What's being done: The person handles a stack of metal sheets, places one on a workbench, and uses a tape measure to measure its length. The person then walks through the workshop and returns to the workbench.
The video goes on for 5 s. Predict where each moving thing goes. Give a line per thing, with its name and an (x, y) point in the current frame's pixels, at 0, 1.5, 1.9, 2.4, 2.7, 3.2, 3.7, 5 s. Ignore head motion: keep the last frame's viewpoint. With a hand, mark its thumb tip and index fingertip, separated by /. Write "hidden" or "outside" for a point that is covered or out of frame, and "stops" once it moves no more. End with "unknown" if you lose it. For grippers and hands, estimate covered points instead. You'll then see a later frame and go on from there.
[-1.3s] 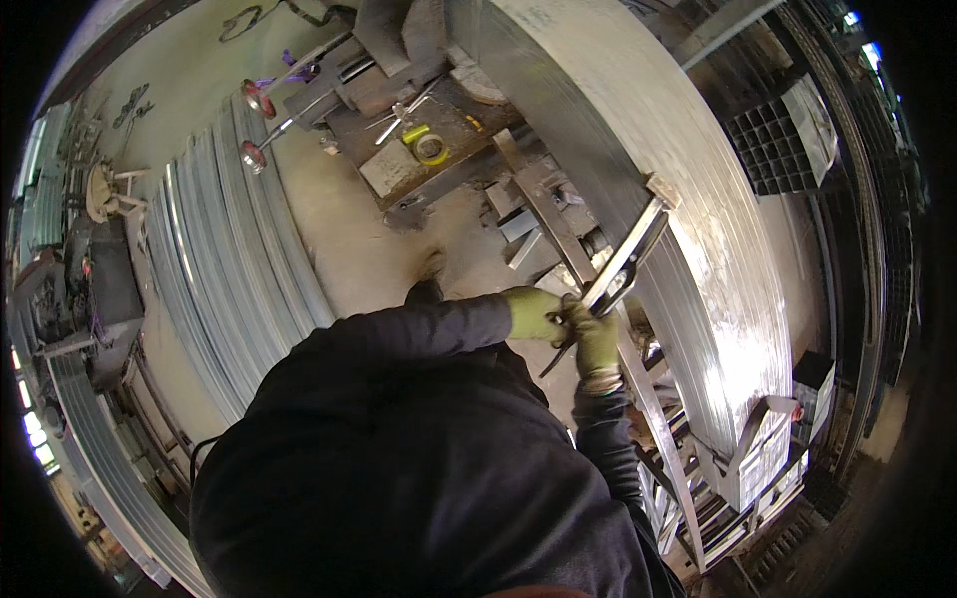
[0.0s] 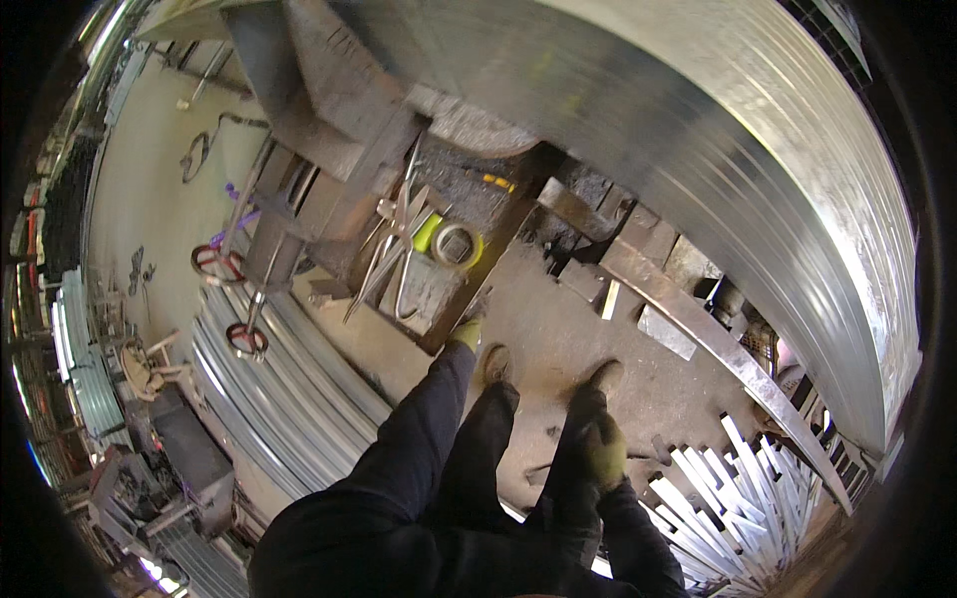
tape measure: hidden (667, 477) (669, 488) (689, 508) (716, 529) (792, 433) (872, 347) (872, 368)
left hand: (464, 328)/(466, 314) (655, 456)/(642, 444) (658, 470)/(651, 456) (524, 491)/(540, 460) (217, 559)/(235, 523) unknown
right hand: (591, 427)/(592, 418) (662, 494)/(665, 455) (675, 512)/(666, 470) (675, 489)/(656, 473) (681, 485)/(666, 476) (809, 407)/(796, 398) (898, 315)/(887, 309) (899, 342)/(886, 330)

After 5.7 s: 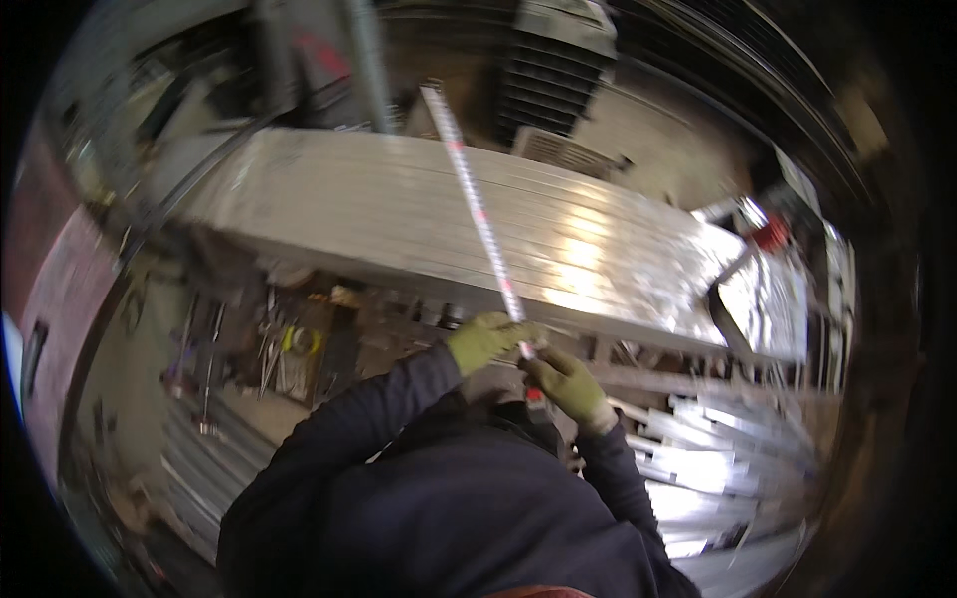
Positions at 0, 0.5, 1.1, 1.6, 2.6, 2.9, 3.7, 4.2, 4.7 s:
tape measure: (537, 401) (764, 408) (723, 303) (773, 302) (763, 267) (753, 265) (813, 301) (794, 307) (784, 308)
left hand: (525, 325)/(533, 326) (397, 164)/(407, 170) (499, 179)/(499, 178) (472, 163)/(473, 162) (538, 172)/(514, 159) (555, 177)/(527, 157) (500, 171)/(474, 160) (483, 164)/(453, 152) (480, 161)/(454, 148)
right hand: (533, 363)/(525, 361) (742, 388)/(735, 388) (718, 287)/(705, 283) (757, 286)/(749, 286) (740, 254)/(734, 257) (734, 253)/(728, 253) (803, 286)/(803, 286) (796, 283)/(795, 287) (796, 284)/(794, 286)

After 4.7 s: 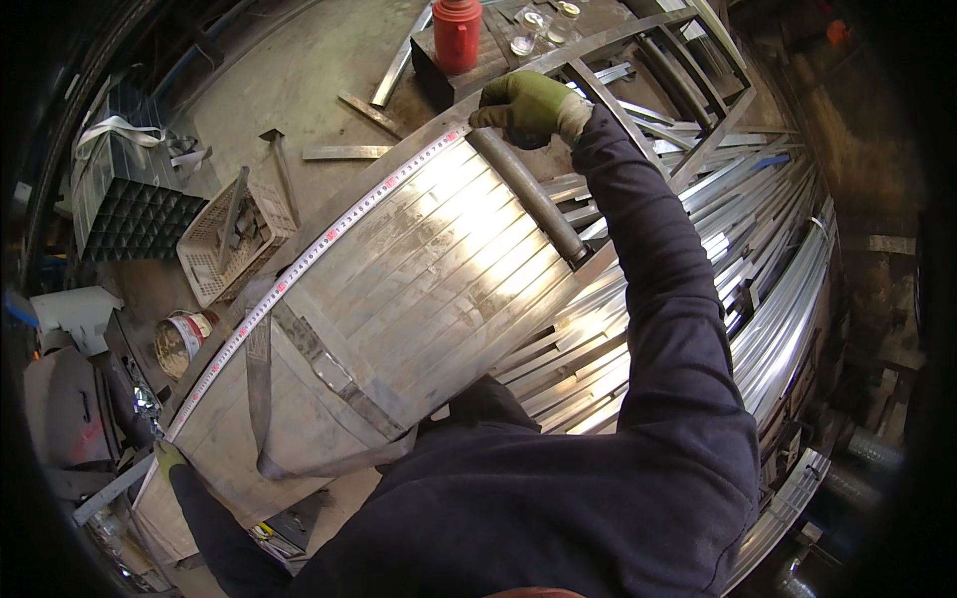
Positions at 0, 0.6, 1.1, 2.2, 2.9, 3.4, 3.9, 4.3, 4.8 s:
tape measure: (523, 135) (524, 136) (524, 135) (430, 346) (450, 495) (402, 541) (412, 531) (409, 523) (402, 519)
left hand: (160, 434)/(151, 434) (160, 435)/(153, 433) (161, 434)/(153, 432) (210, 479)/(189, 466) (301, 540)/(287, 532) (342, 538)/(321, 516) (311, 527)/(304, 509) (298, 530)/(298, 511) (294, 533)/(293, 517)
right hand: (478, 120)/(486, 115) (478, 119)/(483, 110) (478, 121)/(488, 111) (389, 335)/(396, 326) (414, 492)/(409, 484) (370, 533)/(368, 531) (383, 526)/(386, 523) (383, 516)/(386, 513) (373, 515)/(377, 513)

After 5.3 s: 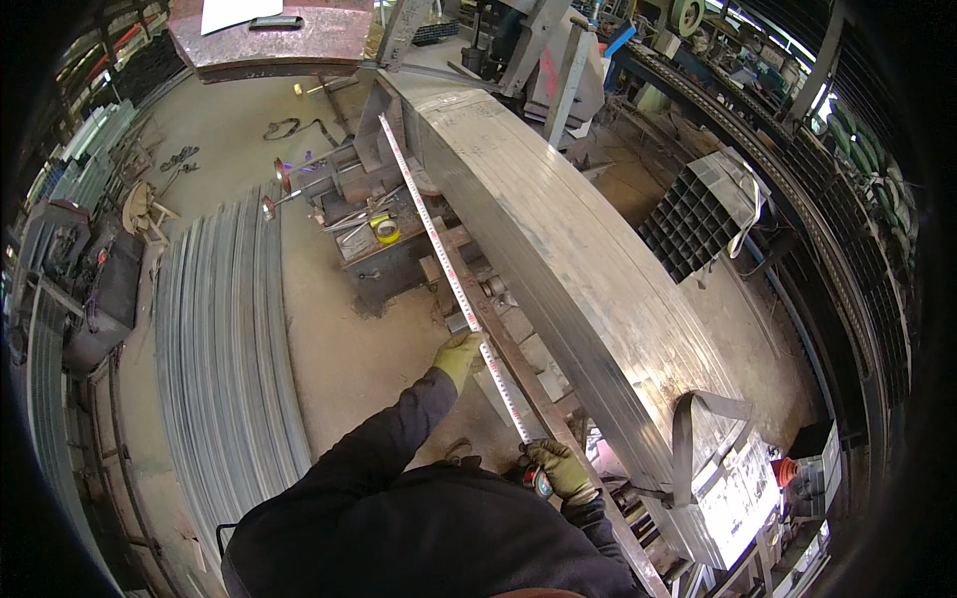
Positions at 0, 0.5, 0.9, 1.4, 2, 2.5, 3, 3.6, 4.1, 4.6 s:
tape measure: (535, 478) (519, 475) (546, 490) (559, 494) (566, 490) (570, 485) (582, 474) (588, 447) (562, 373) (523, 278)
left hand: (478, 335)/(485, 335) (448, 337)/(455, 337) (483, 328)/(492, 332) (510, 341)/(515, 341) (512, 323)/(516, 325) (511, 300)/(516, 302) (517, 290)/(523, 290) (483, 254)/(490, 262) (483, 231)/(495, 241) (473, 190)/(480, 198)
right hand: (534, 450)/(524, 450) (512, 447)/(504, 447) (545, 461)/(536, 458) (558, 465)/(551, 464) (569, 460)/(560, 457) (573, 454)/(564, 450) (581, 443)/(574, 440) (579, 419)/(571, 420) (564, 367)/(557, 373) (545, 295)/(542, 308)

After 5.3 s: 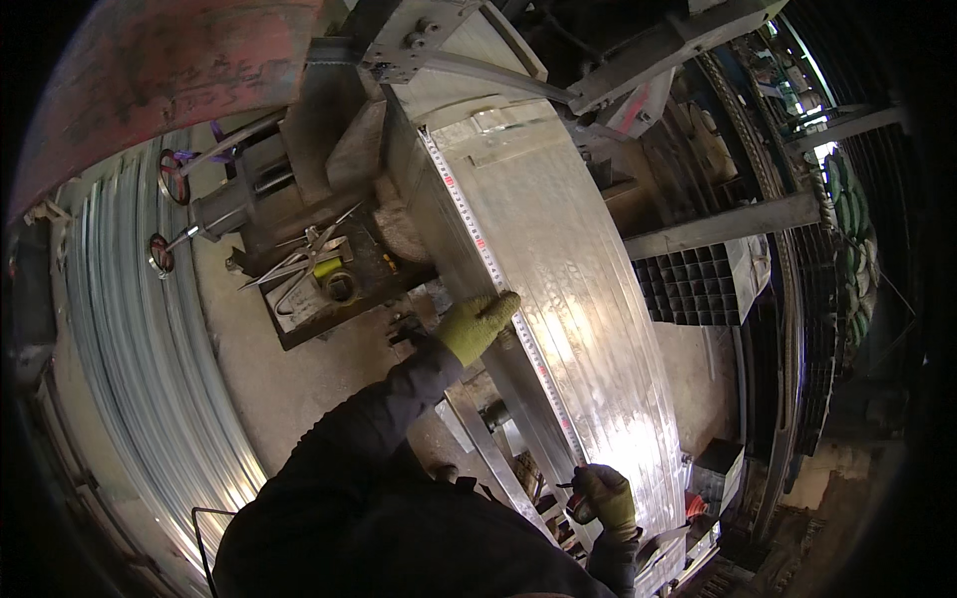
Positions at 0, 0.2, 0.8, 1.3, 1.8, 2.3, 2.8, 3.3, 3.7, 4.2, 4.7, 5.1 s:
tape measure: (580, 507) (581, 502) (580, 500) (580, 500) (581, 501) (605, 548) (594, 547) (586, 535) (594, 536) (583, 510) (602, 547) outside
left hand: (511, 298)/(515, 312) (516, 291)/(503, 325) (517, 291)/(505, 321) (512, 290)/(511, 307) (512, 289)/(507, 312) (500, 275)/(491, 310) (477, 240)/(461, 263) (477, 232)/(458, 253) (566, 420)/(557, 395) (578, 496)/(600, 489) (570, 486)/(593, 480) (551, 466)/(580, 456)
right hand: (584, 473)/(577, 474) (583, 468)/(579, 467) (584, 466)/(579, 467) (582, 465)/(578, 463) (583, 464)/(578, 462) (595, 528)/(597, 510) (603, 523)/(598, 519) (595, 505)/(595, 507) (594, 501)/(594, 502) (594, 492)/(594, 488) (621, 543)/(621, 539) (644, 593)/(643, 594)

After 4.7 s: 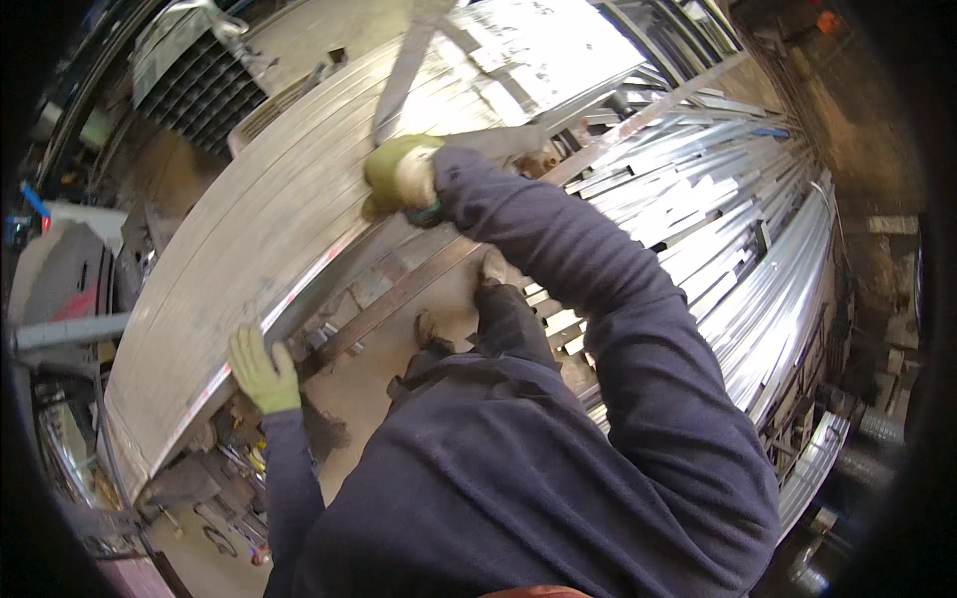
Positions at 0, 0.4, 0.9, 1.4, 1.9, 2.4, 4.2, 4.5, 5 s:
tape measure: (420, 212) (653, 73) (667, 85) (658, 92) (671, 79) (617, 120) (361, 385) (351, 468) (454, 519)
left hand: (271, 345)/(253, 327) (250, 379)/(236, 348) (246, 407)/(225, 360) (242, 410)/(223, 363) (260, 393)/(231, 368) (276, 330)/(248, 316) (474, 466)/(478, 462) (461, 491)/(461, 477) (434, 526)/(436, 512)
right hand: (370, 216)/(391, 191) (615, 59)/(626, 55) (641, 61)/(649, 59) (641, 59)/(649, 61) (652, 67)/(653, 67) (594, 125)/(575, 129) (357, 402)/(352, 414) (331, 486)/(336, 478) (300, 486)/(291, 480)

